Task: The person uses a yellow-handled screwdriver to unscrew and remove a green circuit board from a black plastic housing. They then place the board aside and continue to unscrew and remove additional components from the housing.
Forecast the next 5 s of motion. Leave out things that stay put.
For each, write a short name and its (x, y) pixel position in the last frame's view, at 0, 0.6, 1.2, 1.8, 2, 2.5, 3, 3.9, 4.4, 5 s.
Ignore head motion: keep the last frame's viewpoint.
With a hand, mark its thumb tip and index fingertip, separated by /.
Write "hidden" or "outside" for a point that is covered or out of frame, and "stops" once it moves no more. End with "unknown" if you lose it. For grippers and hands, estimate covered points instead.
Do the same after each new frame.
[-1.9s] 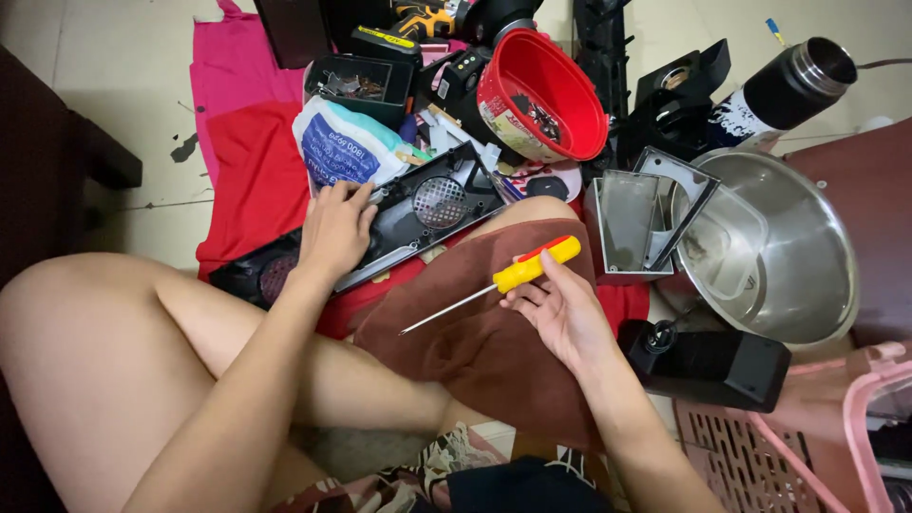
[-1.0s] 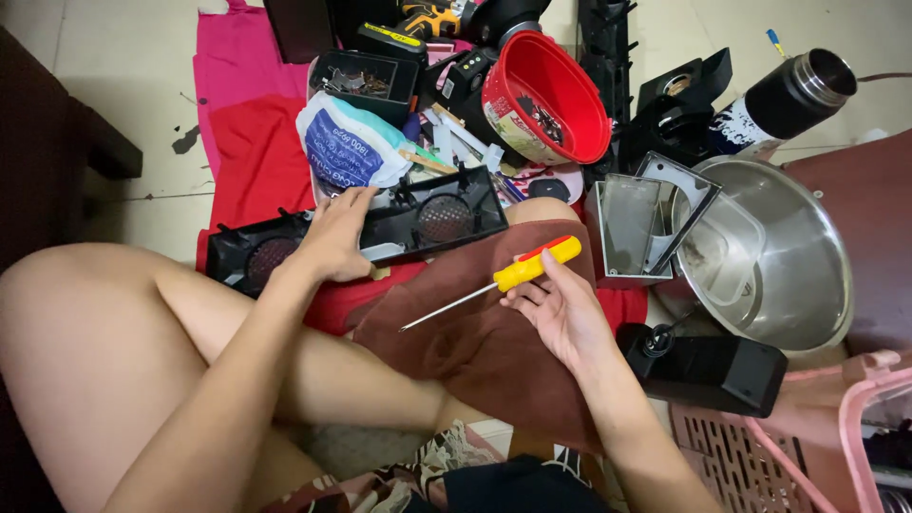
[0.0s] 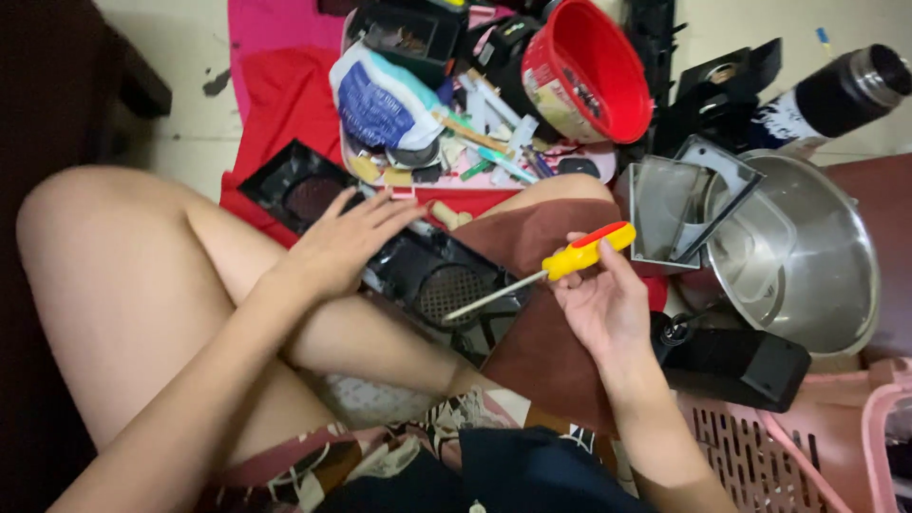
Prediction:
yellow and red handled screwdriver: (564, 262) (539, 256) (545, 226) (496, 179) (483, 171) (454, 160) (425, 157) (410, 143) stops
left hand: (340, 270)/(417, 209) (386, 293)/(373, 258) (402, 294)/(391, 295) (405, 296)/(404, 293) (403, 292)/(401, 294) (406, 291)/(395, 295) (419, 287)/(398, 273) (428, 197)/(438, 204) (432, 201)/(431, 204) (431, 199)/(417, 207)
right hand: (610, 239)/(572, 231) (573, 233)/(556, 237) (584, 198)/(580, 190) (491, 159)/(514, 140) (472, 151)/(495, 133) (440, 136)/(460, 111) (411, 141)/(424, 121) (383, 89)/(420, 78) (406, 110)/(413, 105) (376, 91)/(433, 77)

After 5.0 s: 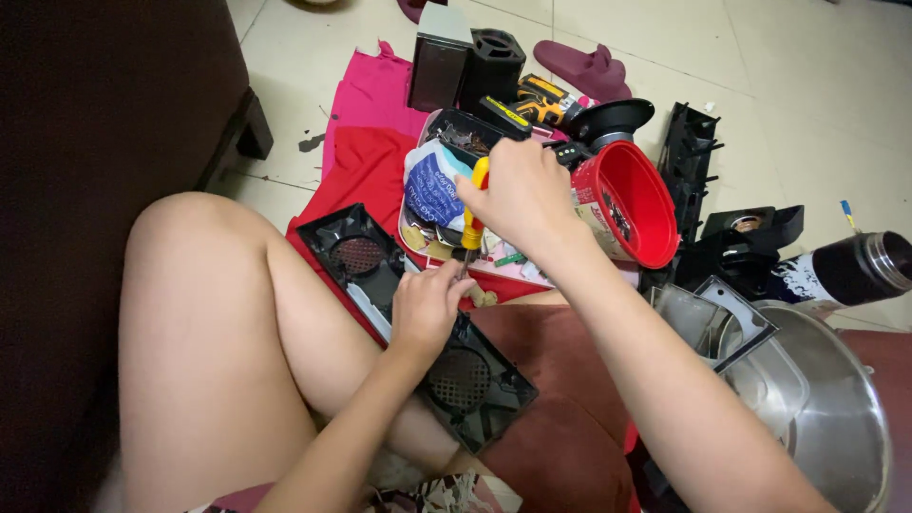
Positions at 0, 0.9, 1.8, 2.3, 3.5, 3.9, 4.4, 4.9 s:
yellow and red handled screwdriver: (472, 234) (473, 232) (465, 236) (461, 237) (452, 232) (447, 235) stops
right hand: (451, 188)/(498, 185) (457, 182)/(494, 183) (445, 193)/(473, 183) (439, 213)/(444, 207) (429, 192)/(444, 163) (434, 206)/(428, 185) (411, 205)/(420, 201) (421, 210)/(422, 167)

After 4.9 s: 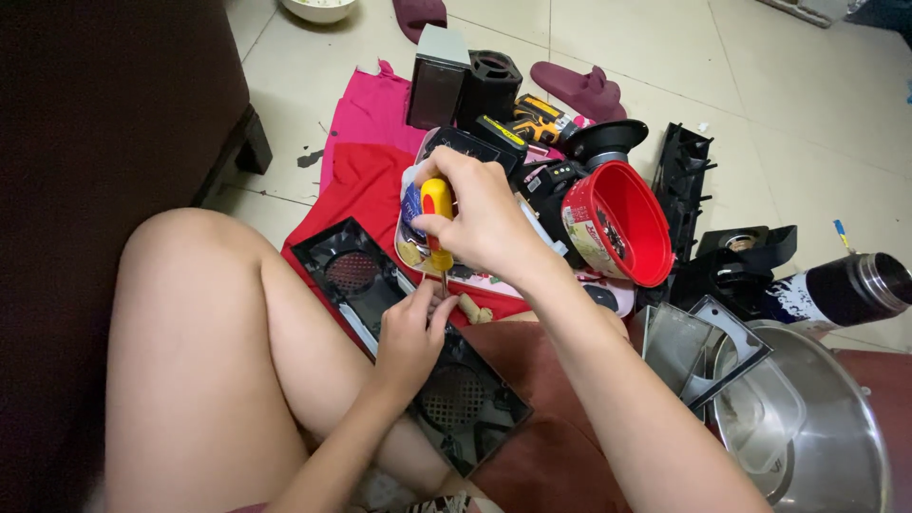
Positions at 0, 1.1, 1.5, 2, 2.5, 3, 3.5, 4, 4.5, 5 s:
yellow and red handled screwdriver: (440, 252) (424, 237) (413, 243) (439, 246) (475, 244) (493, 238) (574, 299) (581, 307) stops
left hand: (455, 295)/(447, 295) (449, 296)/(440, 300) (442, 295)/(442, 296) (463, 319)/(444, 309) (429, 332)/(441, 311) (437, 332)/(440, 324) (450, 315)/(439, 322) (478, 286)/(471, 282) (631, 224)/(637, 195) (533, 261)/(533, 256)
right hand: (417, 225)/(418, 183) (403, 233)/(422, 199) (408, 230)/(401, 192) (411, 261)/(427, 256) (447, 250)/(458, 247) (466, 237)/(471, 238) (575, 282)/(565, 288) (590, 296)/(575, 295) (589, 304)/(572, 304) (596, 300)/(573, 298)

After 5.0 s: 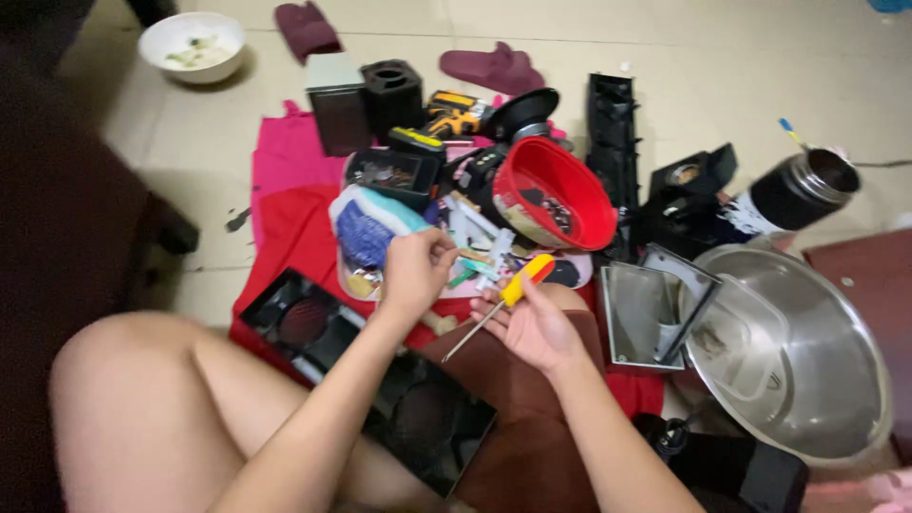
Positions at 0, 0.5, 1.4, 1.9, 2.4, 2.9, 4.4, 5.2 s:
yellow and red handled screwdriver: (514, 291) (505, 286) (354, 327) (335, 340) (327, 343) (289, 368) (275, 383) (282, 386)
black plastic housing with two round grilles: (365, 373) (365, 373) (341, 358) (343, 361) (342, 362) (335, 369) (364, 361) (360, 366)
left hand: (454, 257)/(453, 253) (318, 348)/(315, 338) (316, 412)/(326, 384) (320, 410)/(330, 385) (318, 411)/(330, 385) (335, 419)/(312, 377) (307, 342)/(308, 350) (308, 328)/(297, 324)
right hand: (528, 275)/(504, 282) (527, 258)/(494, 277) (324, 341)/(336, 326) (306, 358)/(322, 335) (295, 369)/(308, 341) (256, 396)/(280, 366) (242, 348)/(273, 323) (249, 352)/(280, 322)

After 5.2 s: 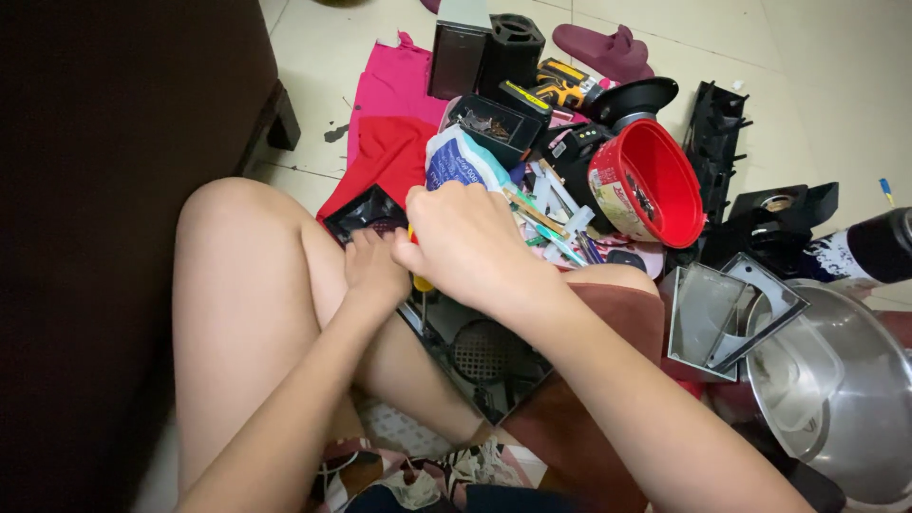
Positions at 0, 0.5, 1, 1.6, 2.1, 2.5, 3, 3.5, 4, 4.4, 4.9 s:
yellow and red handled screwdriver: (422, 278) (419, 279) (415, 281) (415, 272) (414, 265) (353, 248) (349, 254) (350, 274) (347, 296) (416, 263) (461, 259)
black plastic housing with two round grilles: (433, 302) (428, 309) (442, 305) (446, 304) (452, 302) (453, 310) (448, 312) (438, 310) (451, 308) (438, 316) (438, 306)
left hand: (403, 251)/(390, 246) (382, 234)/(376, 248) (388, 247)/(381, 257) (369, 249)/(374, 250) (346, 279)/(354, 274) (354, 289)/(363, 278) (367, 266)/(379, 244) (356, 306)/(354, 250) (336, 288)/(336, 250) (343, 292)/(334, 258) (445, 365)/(455, 386)
right hand: (407, 237)/(433, 222) (392, 242)/(413, 233) (403, 243)/(409, 237) (400, 273)/(384, 266) (409, 239)/(387, 200) (350, 262)/(351, 236) (334, 276)/(307, 229) (320, 278)/(300, 239) (347, 286)/(350, 273) (384, 269)/(396, 249) (474, 220)/(464, 217)

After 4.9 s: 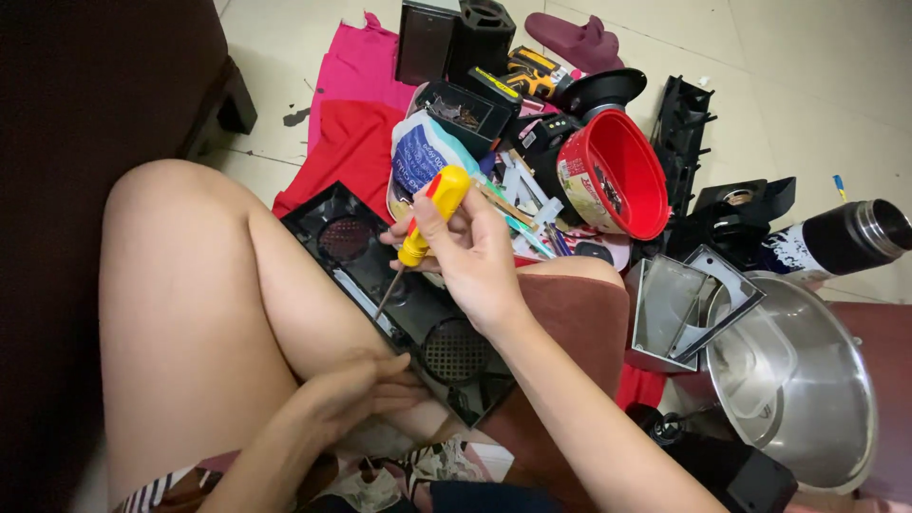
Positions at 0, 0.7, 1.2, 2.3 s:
yellow and red handled screwdriver: (415, 247) (400, 244) (378, 249) (390, 257)
black plastic housing with two round grilles: (399, 296) (395, 289) (393, 288) (415, 323)
left hand: (407, 357)/(418, 378) (402, 359)/(417, 375) (425, 357)/(403, 360) (423, 404)/(400, 415)
right hand: (426, 204)/(418, 202) (382, 206)/(386, 184) (352, 212)/(357, 200) (379, 228)/(376, 186)

